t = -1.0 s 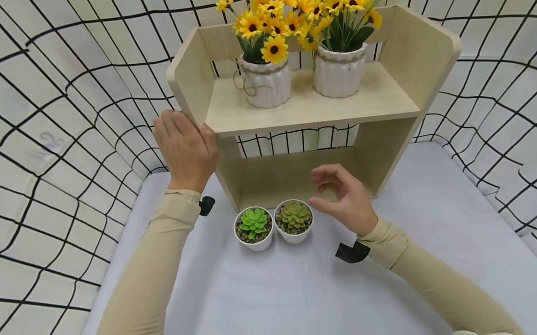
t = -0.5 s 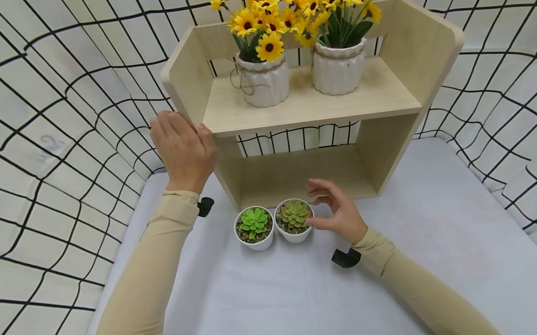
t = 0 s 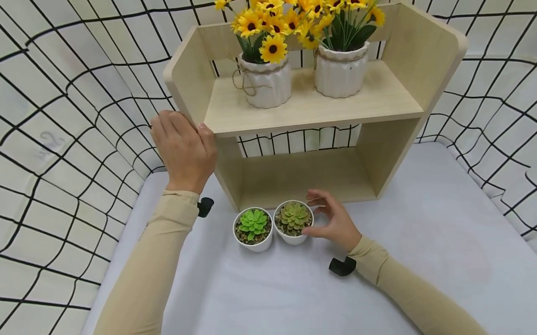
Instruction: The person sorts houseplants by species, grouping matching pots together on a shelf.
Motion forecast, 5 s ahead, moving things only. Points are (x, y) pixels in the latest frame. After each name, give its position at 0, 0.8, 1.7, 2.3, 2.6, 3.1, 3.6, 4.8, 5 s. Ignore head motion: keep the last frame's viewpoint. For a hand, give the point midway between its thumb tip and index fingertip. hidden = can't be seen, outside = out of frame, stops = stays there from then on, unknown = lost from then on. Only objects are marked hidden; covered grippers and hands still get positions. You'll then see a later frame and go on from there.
olive-green succulent in white pot: (294, 221) (293, 222) (294, 221) (293, 221) (296, 217) (309, 194) (322, 172) (330, 166) (331, 166)
right hand: (295, 210) (288, 222) (288, 222) (288, 222) (291, 217) (304, 196) (317, 173) (323, 164) (324, 165)

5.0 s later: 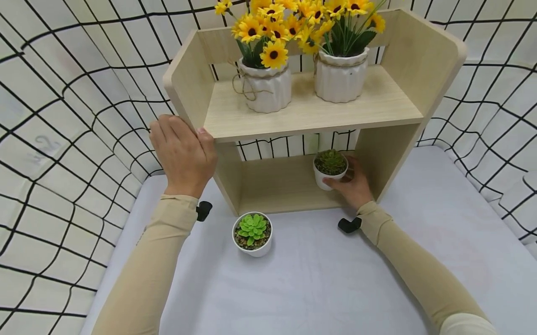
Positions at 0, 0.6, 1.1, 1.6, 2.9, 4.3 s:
bright green succulent in white pot: (253, 234) (253, 234) (253, 234) (253, 234) (253, 232) (273, 194)
right hand: (323, 169) (328, 182) (310, 193) (284, 208) (246, 231) (265, 193)

